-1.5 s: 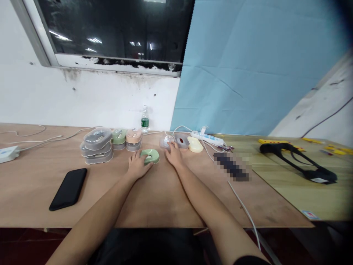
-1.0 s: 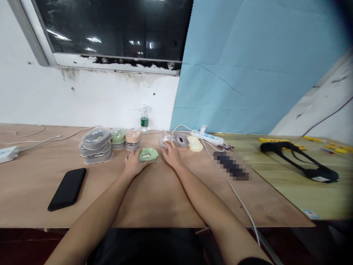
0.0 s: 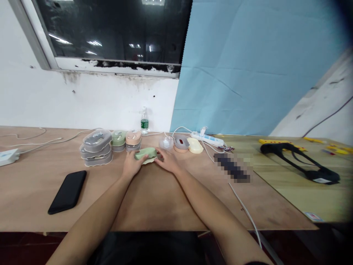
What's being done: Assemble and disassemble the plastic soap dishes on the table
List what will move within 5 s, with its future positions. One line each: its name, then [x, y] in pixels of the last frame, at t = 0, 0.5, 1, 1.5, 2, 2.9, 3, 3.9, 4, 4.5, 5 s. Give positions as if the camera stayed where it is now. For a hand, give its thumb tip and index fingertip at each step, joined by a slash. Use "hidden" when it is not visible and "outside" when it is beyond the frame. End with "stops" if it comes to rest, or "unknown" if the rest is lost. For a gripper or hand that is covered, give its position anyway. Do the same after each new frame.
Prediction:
green soap dish body: [146, 153] [150, 152] [148, 149] [160, 138] [191, 134] [182, 138] [183, 137] [182, 139] stops
cream soap dish tray: [148, 161] [148, 161] [148, 161] [148, 161] [148, 160] [149, 160] [148, 160] [148, 160] [149, 160] [154, 154] hidden
left hand: [146, 155]/[140, 152] [149, 158]/[140, 145] [137, 149]/[137, 148] [138, 150]/[140, 150] [145, 158]/[142, 156] [148, 160]/[144, 158] [148, 160]/[144, 158] [152, 169]/[145, 156] [152, 168]/[145, 154] [152, 161]/[148, 150] [151, 160]/[148, 152]
right hand: [156, 160]/[155, 148] [163, 156]/[161, 148] [158, 157]/[159, 143] [163, 152]/[164, 148] [186, 144]/[188, 143] [185, 145]/[184, 144] [186, 145]/[184, 144] [184, 144]/[184, 140] [178, 146]/[178, 141] [166, 153]/[163, 147] unknown

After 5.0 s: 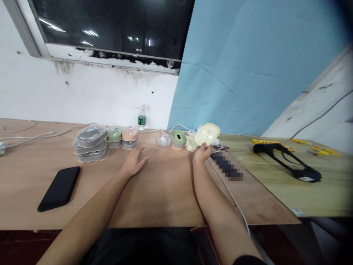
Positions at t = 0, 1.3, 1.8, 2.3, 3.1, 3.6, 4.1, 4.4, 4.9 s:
gray soap dish body: [92, 135] [92, 135] [92, 135] [93, 135] [95, 136] [96, 135] [108, 136] [127, 138] [146, 153]
clear soap dish lid: [92, 132] [92, 132] [92, 132] [92, 131] [94, 131] [96, 129] [108, 133] [127, 135] [148, 150]
left hand: [147, 157]/[145, 148] [148, 160]/[146, 153] [138, 151]/[136, 144] [105, 137]/[86, 131] [101, 137]/[82, 132] [104, 137]/[85, 131] [115, 140]/[100, 132] [131, 144]/[118, 135] [149, 158]/[143, 144]

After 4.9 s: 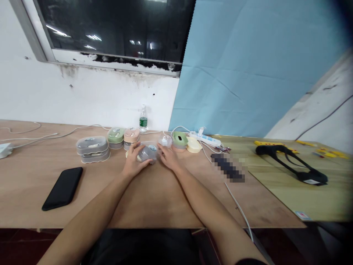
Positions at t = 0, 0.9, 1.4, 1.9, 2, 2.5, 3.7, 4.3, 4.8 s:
gray soap dish body: [147, 154] [146, 155] [146, 155] [147, 155] [147, 155] [147, 155] [148, 151] [145, 143] [172, 132]
clear soap dish lid: [149, 151] [162, 143] [164, 140] stops
cream soap dish tray: [129, 155] [142, 166] [142, 166] [142, 166] [142, 166] [142, 166] [142, 166] [142, 166] [137, 159]
left hand: [150, 159]/[144, 146] [149, 158]/[143, 144] [149, 158]/[144, 146] [149, 158]/[144, 146] [149, 158]/[144, 146] [149, 158]/[144, 146] [140, 151]/[140, 155] [137, 147]/[136, 147] [147, 157]/[147, 157]
right hand: [160, 153]/[158, 143] [167, 145]/[162, 147] [164, 147]/[161, 144] [166, 148]/[161, 142] [167, 148]/[161, 142] [166, 147]/[164, 141] [158, 150]/[158, 152] [147, 159]/[145, 158] [171, 145]/[178, 142]

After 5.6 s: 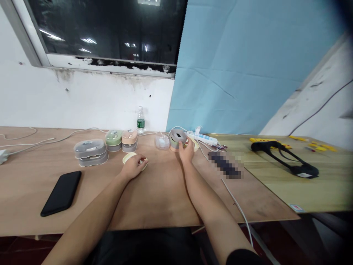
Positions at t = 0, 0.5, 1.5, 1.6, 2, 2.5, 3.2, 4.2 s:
cream soap dish tray: [134, 160] [138, 161] [147, 156] [145, 157] [146, 156] [147, 144] [194, 137] [190, 141]
left hand: [147, 160]/[146, 160] [145, 159]/[143, 157] [145, 162]/[141, 157] [145, 163]/[141, 157] [143, 162]/[140, 161] [143, 155]/[138, 147] [137, 151]/[133, 143] [135, 145]/[131, 137]
right hand: [181, 142]/[187, 137] [181, 142]/[186, 137] [159, 151]/[160, 146] [151, 159]/[152, 155] [152, 163]/[155, 158] [155, 153]/[157, 152] [197, 141]/[199, 144] [198, 141]/[196, 142]

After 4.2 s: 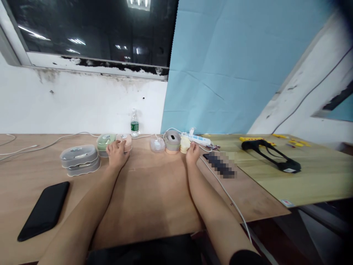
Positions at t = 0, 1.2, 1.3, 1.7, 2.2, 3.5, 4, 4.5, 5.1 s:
peach soap dish body: [124, 144] [141, 165] [141, 165] [143, 168] [140, 167] [142, 167] [142, 167] [142, 165] [143, 157]
clear soap dish lid: [124, 139] [141, 160] [141, 160] [144, 163] [140, 163] hidden [157, 142] stops
left hand: [129, 150]/[125, 141] [145, 162]/[142, 158] [144, 161]/[139, 156] [142, 162]/[145, 159] [130, 153]/[132, 156] [137, 158]/[136, 152] [138, 159]/[137, 153] [146, 173]/[144, 157] [141, 160]/[138, 156]
right hand: [194, 143]/[191, 144] [151, 159]/[149, 151] [149, 161]/[146, 152] [149, 161]/[146, 153] [147, 169]/[146, 155] unknown

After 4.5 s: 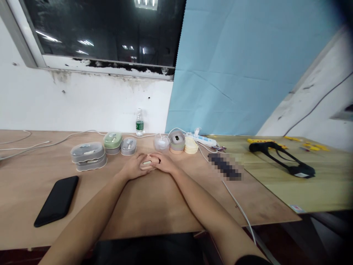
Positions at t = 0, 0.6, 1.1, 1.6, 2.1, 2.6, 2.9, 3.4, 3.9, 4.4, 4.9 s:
peach soap dish body: [146, 163] [147, 155] [145, 153] [147, 155] [149, 159] [149, 160] [149, 157] [147, 154] [149, 155] [148, 154] [144, 155]
cream soap dish tray: hidden [147, 165] [149, 159] [175, 148] [195, 139] [192, 142] stops
left hand: [149, 171]/[149, 156] [145, 158]/[142, 154] [144, 154]/[144, 155] [144, 157]/[142, 155] [149, 163]/[145, 158] [149, 164]/[146, 159] [148, 162]/[145, 158] [144, 159]/[143, 154] [145, 160]/[145, 156] [138, 153]/[141, 155] [128, 148]/[137, 154]
right hand: [151, 163]/[150, 154] [152, 166]/[154, 148] [157, 154]/[155, 151] unknown

